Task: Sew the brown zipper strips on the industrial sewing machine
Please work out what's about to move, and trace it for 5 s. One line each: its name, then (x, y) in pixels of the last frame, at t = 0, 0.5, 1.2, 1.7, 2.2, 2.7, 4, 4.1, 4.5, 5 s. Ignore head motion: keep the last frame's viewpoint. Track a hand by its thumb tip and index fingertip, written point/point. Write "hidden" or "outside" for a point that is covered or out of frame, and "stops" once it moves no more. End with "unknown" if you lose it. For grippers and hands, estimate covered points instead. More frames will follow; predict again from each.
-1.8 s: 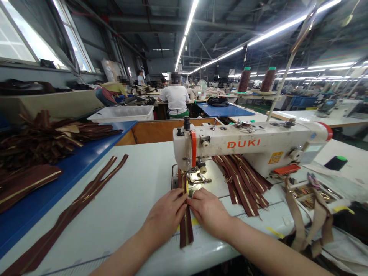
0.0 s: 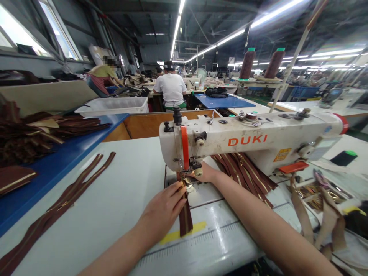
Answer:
left hand: (184, 198)/(189, 189) (184, 197)/(188, 188) (184, 199)/(187, 189) (184, 200)/(186, 189) (184, 200)/(186, 189) (183, 199)/(187, 188) (188, 241)/(195, 228) (188, 242)/(195, 229) (184, 246)/(195, 233) (186, 235)/(199, 226)

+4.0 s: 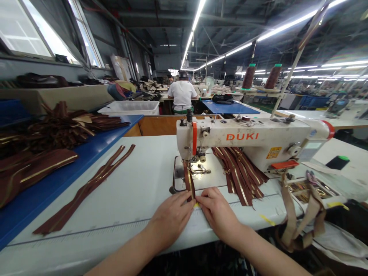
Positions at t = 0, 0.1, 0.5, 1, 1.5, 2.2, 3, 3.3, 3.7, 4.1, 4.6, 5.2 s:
brown zipper strip with gold teeth: (189, 178) (188, 178) (188, 177) (189, 176) (189, 177) (188, 175) (188, 175) (188, 174) (187, 168) (187, 165) stops
left hand: (191, 208)/(197, 203) (191, 209)/(197, 203) (188, 212)/(197, 205) (191, 204)/(200, 201) (188, 206)/(199, 203) (188, 208)/(198, 203) (187, 208)/(198, 201) (187, 207)/(198, 201) (189, 192)/(195, 187) (188, 186)/(194, 181) (186, 191)/(191, 182) (185, 177)/(189, 172)
right hand: (199, 203)/(193, 205) (199, 203)/(192, 205) (199, 204)/(192, 205) (200, 209)/(195, 207) (202, 208)/(195, 205) (194, 186)/(193, 187) (193, 189)/(197, 192) (193, 189)/(196, 192) (192, 178)/(193, 180) (193, 178)/(193, 180) (194, 182)/(193, 184) (193, 177)/(194, 180)

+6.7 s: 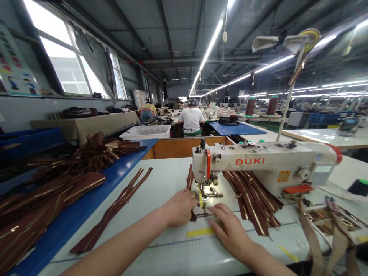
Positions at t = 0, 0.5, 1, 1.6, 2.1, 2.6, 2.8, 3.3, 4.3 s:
brown zipper strip with gold teeth: (190, 184) (173, 225) (146, 230) (152, 224) (153, 223) (152, 225) (153, 225) (153, 231) (200, 249)
left hand: (195, 214)/(198, 215) (149, 243)/(150, 241) (166, 225)/(181, 213) (199, 209)/(204, 211) (196, 209)/(201, 211) (195, 209)/(201, 209) (194, 211)/(202, 210) (195, 213)/(202, 213) (196, 217)/(207, 214)
right hand: (211, 223)/(205, 214) (203, 209)/(208, 213) (197, 204)/(197, 207) (208, 209)/(203, 208) (206, 205)/(205, 208) (207, 204)/(206, 207) (206, 204)/(206, 207) (206, 203)/(205, 205) (205, 201)/(204, 204)

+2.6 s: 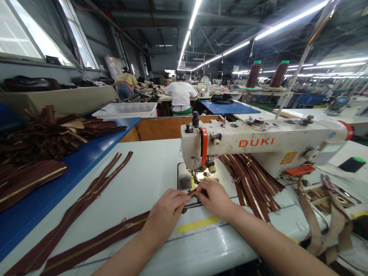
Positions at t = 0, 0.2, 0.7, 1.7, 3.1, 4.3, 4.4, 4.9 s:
brown zipper strip with gold teeth: (128, 227) (129, 227) (130, 233) (191, 243) (199, 231) (200, 231) (202, 232) (203, 235)
left hand: (185, 201)/(193, 200) (184, 203)/(194, 200) (185, 204)/(193, 202) (187, 209)/(199, 203) (192, 195)/(201, 188) (193, 193)/(201, 189) (194, 193)/(202, 189) (195, 196)/(200, 190)

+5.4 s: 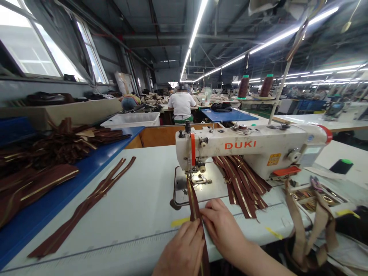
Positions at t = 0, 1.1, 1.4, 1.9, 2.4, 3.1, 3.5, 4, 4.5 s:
brown zipper strip with gold teeth: (199, 233) (199, 237) (199, 239) (199, 241) (200, 242) (200, 239) (198, 233) (195, 221) (194, 215)
left hand: (201, 246)/(207, 236) (197, 226)/(207, 224) (194, 216)/(201, 215) (193, 217)/(202, 215) (193, 217)/(202, 214) (193, 216)/(200, 212) (192, 210)/(199, 205) (190, 196)/(195, 190) (188, 195)/(194, 189)
right hand: (204, 216)/(199, 221) (201, 224)/(199, 223) (203, 223)/(200, 220) (203, 221)/(200, 221) (203, 221)/(200, 219) (203, 221)/(201, 221) (202, 214)/(201, 214) (197, 195)/(197, 196) (197, 189)/(195, 189)

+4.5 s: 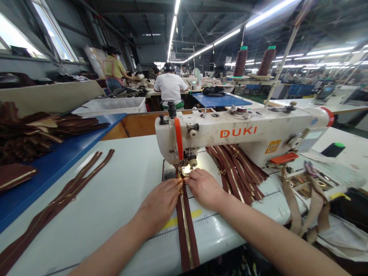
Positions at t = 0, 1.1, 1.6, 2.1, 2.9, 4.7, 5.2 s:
brown zipper strip with gold teeth: (185, 215) outside outside (21, 214) stops
brown zipper strip with gold teeth: hidden hidden hidden hidden (241, 179) hidden (160, 227)
left hand: (178, 193)/(184, 185) (53, 210)/(74, 204) (35, 192)/(54, 185) (123, 210)/(132, 197) (138, 216)/(145, 202) unknown
right hand: (188, 185)/(186, 184) (191, 204)/(183, 213) (192, 200)/(182, 208) (218, 177)/(214, 173) (232, 167)/(240, 175) unknown

